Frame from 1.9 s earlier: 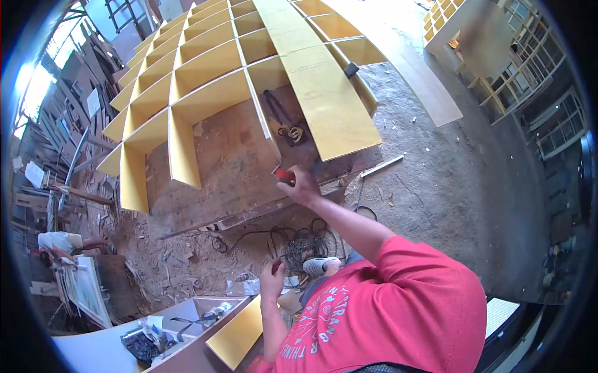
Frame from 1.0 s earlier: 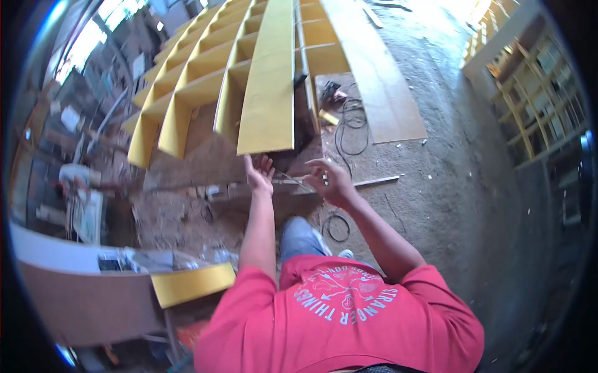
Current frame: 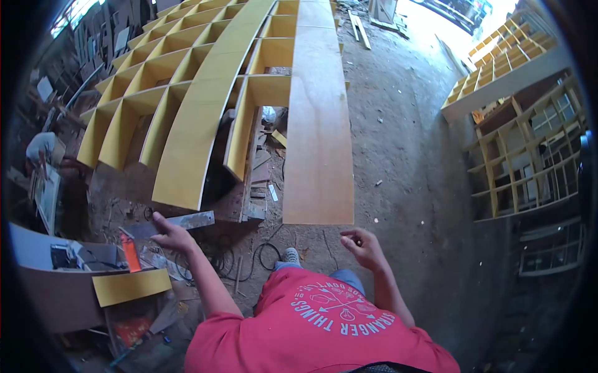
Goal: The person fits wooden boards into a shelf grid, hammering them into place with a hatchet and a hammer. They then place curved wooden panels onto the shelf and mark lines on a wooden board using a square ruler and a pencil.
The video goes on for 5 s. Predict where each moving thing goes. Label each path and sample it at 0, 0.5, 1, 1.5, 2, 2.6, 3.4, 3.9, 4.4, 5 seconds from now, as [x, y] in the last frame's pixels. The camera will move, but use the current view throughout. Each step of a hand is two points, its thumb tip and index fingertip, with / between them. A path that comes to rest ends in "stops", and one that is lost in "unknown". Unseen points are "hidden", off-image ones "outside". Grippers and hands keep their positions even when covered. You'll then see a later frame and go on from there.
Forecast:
metal try square with orange handle: [145, 229] [310, 122] [354, 89] [327, 60] [317, 61] [314, 54] [321, 38] [325, 40] stops
green pencil: [345, 163] [417, 122] [422, 83] [374, 64] [356, 57] [356, 57] [357, 50] [352, 60] [348, 28] [334, 17]
long bare plywood board: [318, 84] [318, 84] [318, 84] [318, 84] [318, 84] [312, 56] [320, 54] [330, 37] [324, 42] [324, 41]
left hand: [158, 212]/[157, 220] [326, 128]/[325, 133] [368, 93]/[365, 101] [338, 61]/[340, 66] [338, 74]/[333, 80] [312, 69]/[291, 78] [324, 50]/[319, 49] [343, 39]/[325, 38] [327, 47]/[324, 54] [324, 48]/[318, 52]
right hand: [342, 241]/[344, 235] [425, 121]/[416, 122] [424, 80]/[417, 75] [376, 70]/[365, 59] [356, 63]/[347, 53] [348, 67]/[348, 56] [349, 58]/[349, 50] [346, 69]/[344, 60] [345, 36]/[339, 24] [334, 22]/[324, 12]

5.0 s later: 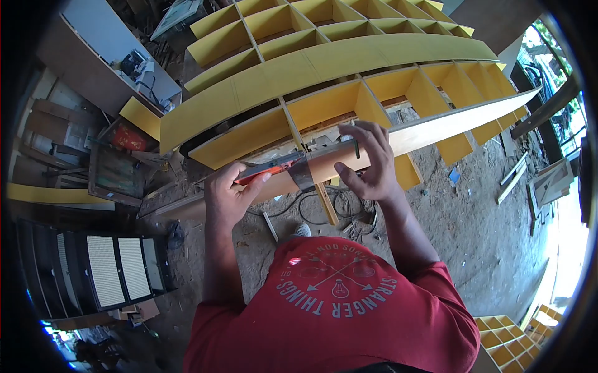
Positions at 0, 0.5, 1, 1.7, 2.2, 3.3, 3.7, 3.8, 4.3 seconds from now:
metal try square with orange handle: [294, 168] [297, 164] [297, 167] [297, 166] [298, 166] [275, 170] [375, 137] [400, 136] [436, 116]
green pencil: [357, 149] [339, 179] [324, 174] [321, 184] [317, 183] [423, 101] [446, 98] [461, 99] [481, 101]
long bare plywood board: [332, 161] [335, 160] [337, 160] [335, 161] [337, 161] [347, 155] [395, 139] [405, 135] [426, 128]
left hand: [265, 175]/[250, 173] [268, 173]/[253, 171] [268, 173]/[254, 173] [268, 175]/[254, 172] [269, 175]/[256, 174] [244, 175]/[238, 171] [347, 134]/[335, 127] [376, 130]/[361, 128] [423, 116]/[407, 116]
right hand: [346, 156]/[346, 126] [340, 183]/[344, 175] [319, 176]/[324, 169] [320, 189]/[321, 184] [319, 191]/[320, 186] [419, 101]/[420, 100] [450, 110]/[441, 102] [464, 113]/[457, 102] [474, 115]/[476, 99]

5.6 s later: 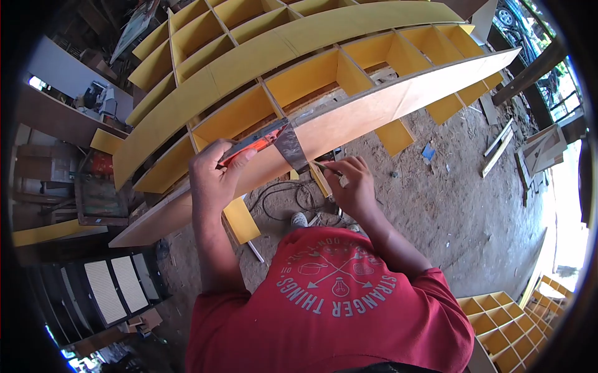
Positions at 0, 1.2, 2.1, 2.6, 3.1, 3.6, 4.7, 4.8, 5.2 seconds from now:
metal try square with orange handle: [282, 139] [282, 137] [291, 151] [368, 97] [387, 88] [420, 79] stops
green pencil: [326, 167] [307, 130] [412, 60] [469, 52] [461, 41] [462, 42] [413, 119] [412, 118] [432, 95]
long bare plywood board: [313, 137] [304, 139] [394, 106] [424, 89] [422, 88] [430, 84] stops
left hand: [252, 150]/[237, 153] [252, 151]/[240, 149] [254, 149]/[254, 137] [345, 97]/[329, 103] [370, 96]/[359, 90] [406, 83]/[394, 80] [408, 85]/[399, 79] stops
right hand: [330, 172]/[330, 167] [316, 137]/[314, 129] [420, 71]/[422, 69] [472, 59]/[465, 57] [466, 47]/[464, 49] [467, 49]/[465, 50] [417, 124]/[419, 125] [416, 123]/[418, 125] [436, 99]/[438, 99]

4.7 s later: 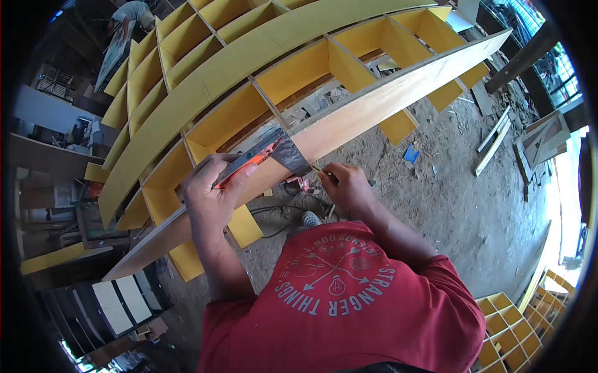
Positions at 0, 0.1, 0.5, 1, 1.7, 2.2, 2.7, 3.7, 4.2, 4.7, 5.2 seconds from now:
metal try square with orange handle: [280, 147] [280, 147] [279, 150] [279, 148] [426, 60] [419, 69] [421, 72] [423, 71] [420, 74] [457, 116] [498, 40]
green pencil: [318, 170] [317, 169] [309, 157] [445, 49] [453, 36] [457, 42] [430, 110] [469, 41] [488, 39] stops
long bare plywood board: [304, 146] [302, 146] [292, 148] [322, 138] [419, 81] [428, 81] [418, 86] [420, 90] [397, 90] [395, 91] [464, 65]
left hand: [250, 166]/[237, 161] [250, 167]/[238, 162] [249, 167]/[238, 163] [250, 169]/[239, 162] [410, 64]/[395, 63] [407, 75]/[392, 72] [409, 77]/[395, 73] [412, 77]/[397, 75] [411, 78]/[398, 80] [446, 121]/[437, 127] [492, 36]/[481, 37]
right hand: [323, 176]/[328, 176] [321, 175]/[327, 176] [316, 161]/[321, 160] [446, 59]/[440, 56] [461, 42]/[455, 42] [464, 49]/[459, 45] [434, 113]/[436, 114] [474, 54]/[478, 51] [491, 43]/[489, 39] stops

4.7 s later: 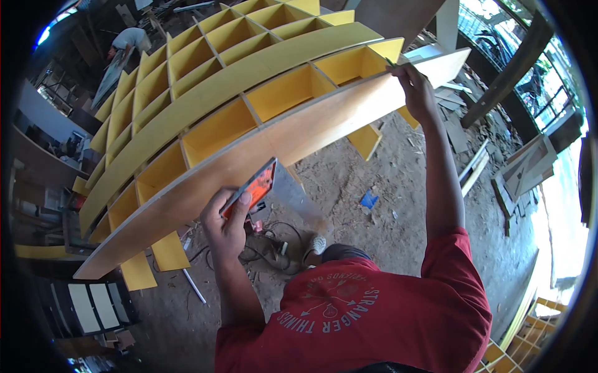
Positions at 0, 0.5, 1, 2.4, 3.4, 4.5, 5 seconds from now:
metal try square with orange handle: [278, 181] [384, 64] [361, 74] [356, 55] [339, 65] stops
green pencil: [391, 64] [392, 60] [394, 58] [373, 25] [371, 35] [349, 107] [379, 29]
long bare plywood board: [257, 154] [331, 112] [361, 85] [341, 72] [329, 78] [324, 84] [324, 84]
left hand: [245, 190]/[246, 195] [359, 62]/[346, 70] [347, 72]/[333, 76] [342, 53]/[327, 55] [324, 66]/[310, 69] stops
right hand: [397, 70]/[394, 69] [401, 66]/[400, 67] [404, 61]/[397, 59] [377, 29]/[379, 31] [375, 41]/[377, 41] [351, 110]/[356, 112] [383, 39]/[385, 34]

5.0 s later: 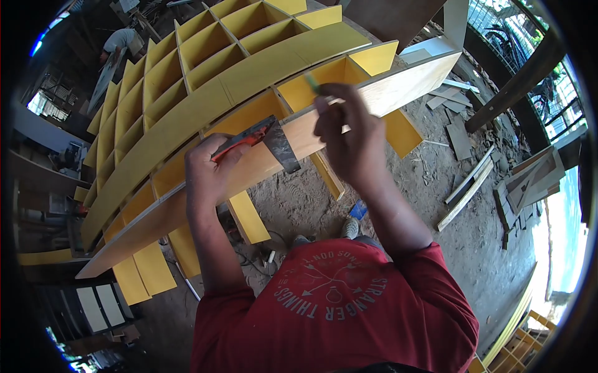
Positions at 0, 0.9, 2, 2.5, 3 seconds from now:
metal try square with orange handle: [271, 134] [266, 136] [405, 78] [410, 81] [407, 83]
green pencil: [314, 85] [450, 48] [452, 54] [455, 59] [411, 122]
long bare plywood board: [247, 168] [293, 134] [391, 94] stops
left hand: [245, 147]/[235, 144] [241, 148]/[232, 147] [395, 80]/[380, 81] [400, 84]/[384, 85] [395, 85]/[383, 83]
right hand: [319, 105]/[324, 93] [451, 55]/[453, 52] [452, 58]/[454, 54] [457, 63]/[456, 59] [417, 126]/[418, 126]

